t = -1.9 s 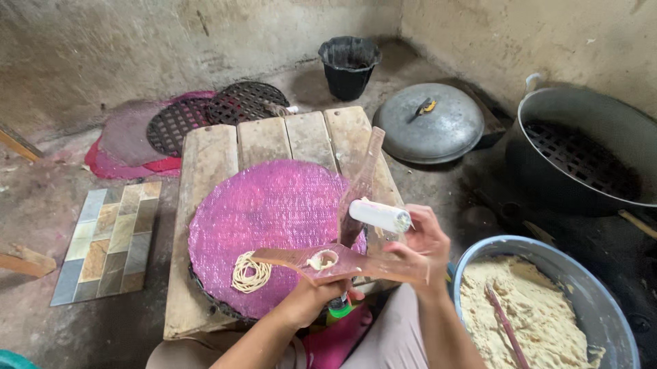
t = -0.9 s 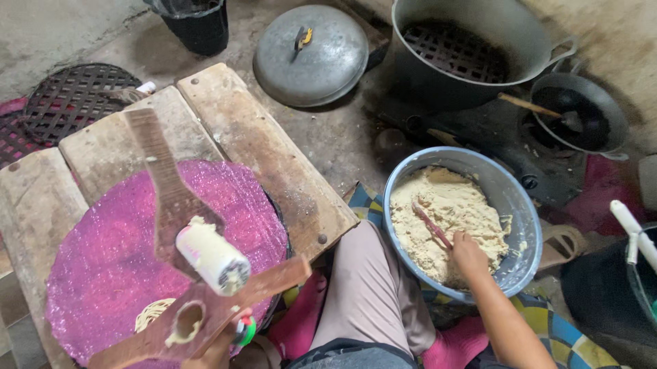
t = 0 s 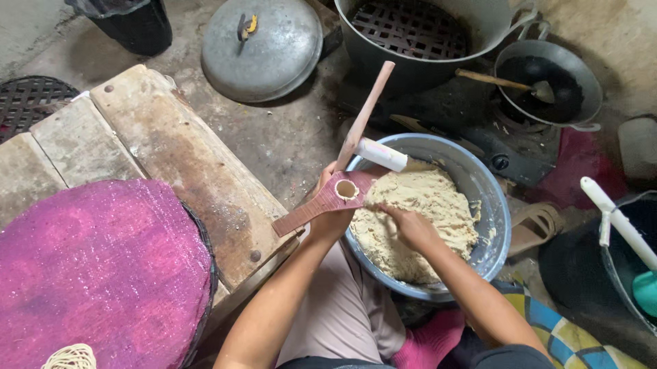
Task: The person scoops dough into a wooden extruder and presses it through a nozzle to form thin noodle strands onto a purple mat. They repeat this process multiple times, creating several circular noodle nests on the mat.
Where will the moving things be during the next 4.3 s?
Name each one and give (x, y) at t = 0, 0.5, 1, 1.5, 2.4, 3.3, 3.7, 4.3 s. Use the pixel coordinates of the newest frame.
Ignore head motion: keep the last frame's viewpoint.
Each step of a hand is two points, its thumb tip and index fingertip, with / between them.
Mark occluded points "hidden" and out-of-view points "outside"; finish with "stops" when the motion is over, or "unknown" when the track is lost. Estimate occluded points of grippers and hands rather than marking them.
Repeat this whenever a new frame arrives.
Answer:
wooden extruder barrel with green nozzle: (344, 192) (357, 191) (351, 186) (363, 188) (365, 197) (347, 166) (350, 154) (239, 194)
wooden plunger with white piston: (356, 141) (388, 145) (389, 155) (423, 160) (415, 165) (389, 114) (380, 101) (248, 104)
reddish dough spatula: (390, 210) (434, 214) (417, 196) (398, 198) (391, 204) (436, 168) (414, 181) (370, 233)
left hand: (361, 183)/(345, 163) (376, 199)/(368, 177) (372, 203)/(363, 179) (391, 211)/(388, 178) (386, 205)/(377, 175) (368, 157)/(360, 138) (364, 161)/(343, 120) (250, 216)/(265, 199)
right hand: (396, 224)/(382, 207) (457, 224)/(434, 217) (432, 202)/(429, 195) (422, 192)/(414, 189) (416, 208)/(412, 196) (445, 192)/(443, 174) (413, 212)/(410, 186) (342, 194)/(351, 141)

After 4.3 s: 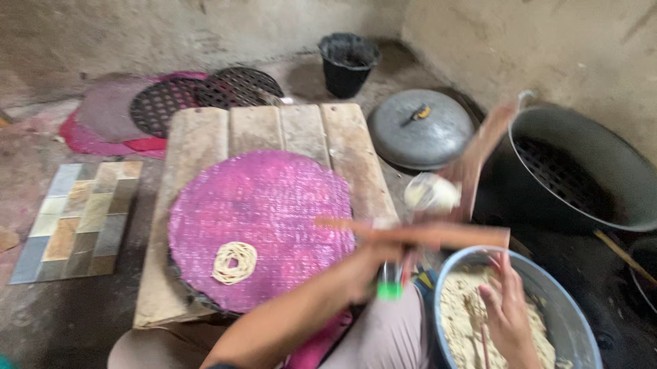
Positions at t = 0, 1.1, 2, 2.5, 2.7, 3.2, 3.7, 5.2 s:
wooden extruder barrel with green nozzle: (406, 238) (279, 242) (221, 276) (216, 238) (231, 232) (233, 225) (243, 206) (214, 189)
wooden plunger with white piston: (455, 187) (325, 233) (257, 243) (247, 214) (259, 210) (260, 200) (271, 188) (231, 168)
left hand: (406, 258)/(420, 252) (217, 262)/(208, 216) (87, 216)/(167, 170) (110, 188)/(133, 186) (137, 189)/(158, 185) (133, 180)/(160, 177) (218, 207)/(237, 200) (109, 146)/(140, 150)
right hand: (476, 286)/(501, 250) (343, 303)/(331, 264) (306, 250)/(290, 297) (282, 221)/(305, 255) (284, 215)/(315, 253) (284, 205)/(320, 242) (290, 197)/(304, 219) (250, 170)/(288, 202)

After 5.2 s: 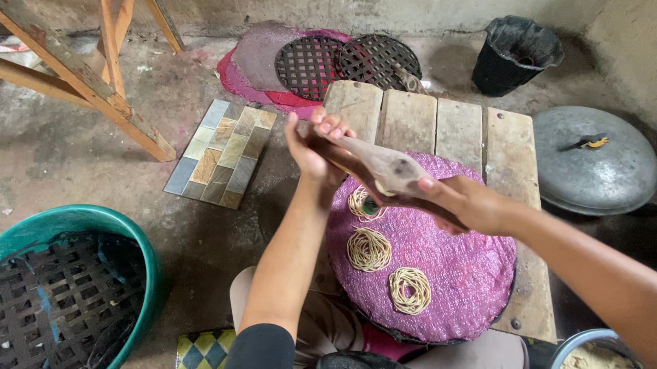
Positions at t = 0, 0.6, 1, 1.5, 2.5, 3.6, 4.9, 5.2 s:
wooden extruder barrel with green nozzle: (374, 187) (387, 163) (427, 145) (486, 163) (546, 296) (410, 264) (413, 233) (413, 221)
wooden plunger with white piston: (398, 170) (413, 152) (452, 136) (526, 160) (586, 308) (450, 252) (441, 224) (443, 212)
round purple mat on tray: (421, 246) (421, 246) (421, 246) (421, 246) (413, 241) (435, 237) stops
left hand: (290, 114)/(315, 126) (360, 157)/(368, 159) (340, 182)/(358, 171) (369, 209)/(372, 196) (339, 166)/(336, 160) (316, 173)/(368, 179) (343, 167)/(384, 178) (378, 199)/(390, 200)
right hand: (420, 180)/(443, 223) (441, 165)/(433, 187) (477, 155)/(461, 179) (555, 195)/(502, 196) (552, 348)/(525, 318) (479, 272)/(473, 313) (466, 236)/(479, 264) (468, 230)/(476, 256)

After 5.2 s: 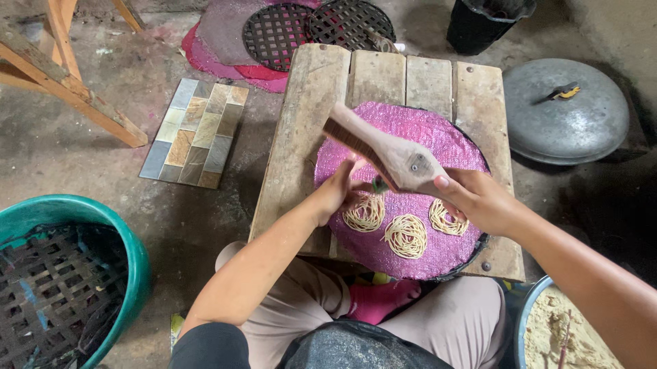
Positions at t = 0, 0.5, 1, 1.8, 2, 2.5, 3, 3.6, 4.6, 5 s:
wooden extruder barrel with green nozzle: (384, 176) (380, 171) (352, 163) (372, 147) (374, 149) (401, 127) (478, 164) (527, 184) (417, 253) (361, 288)
wooden plunger with white piston: (413, 164) (407, 154) (369, 144) (391, 130) (396, 134) (426, 119) (505, 161) (552, 181) (520, 304) outside
left hand: (349, 159)/(364, 161) (308, 123)/(328, 101) (259, 98)/(288, 112) (296, 92)/(332, 92) (329, 133)/(349, 141) (354, 160)/(363, 120) (331, 178)/(342, 167) (337, 175)/(343, 169) (386, 361)/(378, 355) (353, 331)/(401, 315)
right hand: (436, 178)/(447, 204) (435, 165)/(433, 198) (388, 146)/(396, 170) (417, 135)/(411, 152) (419, 138)/(426, 167) (452, 133)/(439, 158) (531, 198)/(488, 216) (568, 233)/(503, 233) outside (544, 364)/(550, 347)

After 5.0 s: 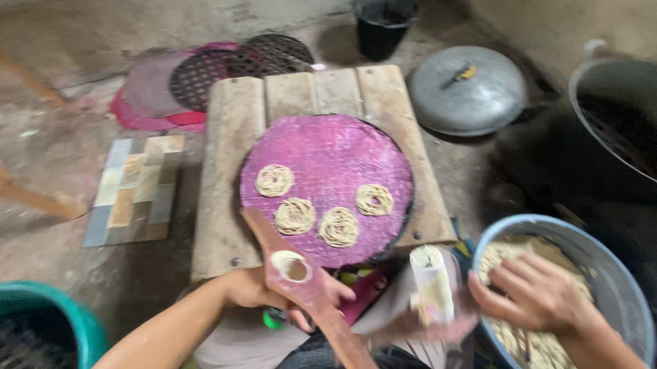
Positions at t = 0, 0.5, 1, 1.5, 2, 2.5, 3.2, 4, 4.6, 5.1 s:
wooden extruder barrel with green nozzle: (296, 277) (376, 276) (421, 282) (520, 269) (513, 272) (513, 279) (504, 266) (513, 256) (509, 211) (436, 262)
wooden plunger with white piston: (433, 313) (436, 235) (479, 239) (570, 234) (574, 251) (584, 285) (572, 258) (584, 235) (547, 174) (552, 226)
reddish dough spatula: (527, 343) (527, 343) (532, 345) (516, 302) (594, 356) (593, 322) (651, 335) (560, 306) hidden hidden
left hand: (294, 318)/(339, 291) (394, 307)/(399, 295) (444, 303)/(456, 286) (555, 280)/(545, 242) (536, 277)/(534, 244) (539, 313)/(539, 288) (528, 286)/(534, 264) (535, 257)/(528, 234) (524, 223)/(518, 196) (452, 301)/(474, 274)
right hand: (475, 297)/(473, 279) (524, 308)/(542, 323) (516, 321)/(534, 320) (513, 310)/(506, 293) outside/(576, 361) (582, 326)/(580, 321) (646, 351)/(648, 344) (546, 319)/(550, 296) (559, 324)/(561, 302) (583, 257)/(622, 199)

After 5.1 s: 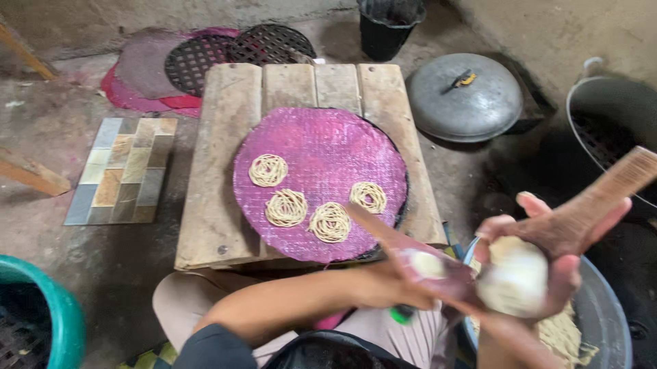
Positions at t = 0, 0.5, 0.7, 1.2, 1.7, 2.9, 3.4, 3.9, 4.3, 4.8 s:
wooden extruder barrel with green nozzle: (426, 269) (318, 266) (327, 250) (436, 227) (451, 141) (251, 191) (255, 189) (281, 179) (286, 160) (266, 163)
wooden plunger with white piston: (544, 241) (348, 273) (381, 248) (459, 248) (479, 147) (281, 169) (278, 164) (305, 155) (310, 143) (286, 135)
round purple mat on tray: (320, 184) (320, 184) (320, 184) (332, 190) (324, 184) (307, 180) stops
left hand: (438, 309)/(463, 283) (348, 295)/(354, 277) (338, 282)/(349, 258) (260, 124)/(269, 131) (223, 182)/(232, 183) (157, 149)/(182, 146) (153, 144)/(180, 142) (224, 142)/(269, 157) (247, 197)/(237, 161) (148, 104)/(186, 102)
right hand: (573, 274)/(614, 218) (351, 301)/(343, 273) (395, 298)/(376, 237) (399, 273)/(418, 233) (433, 185)/(439, 158) (314, 177)/(333, 208) (307, 172)/(339, 208) (328, 159)/(346, 186) (332, 156)/(344, 183) (319, 142)/(336, 183)

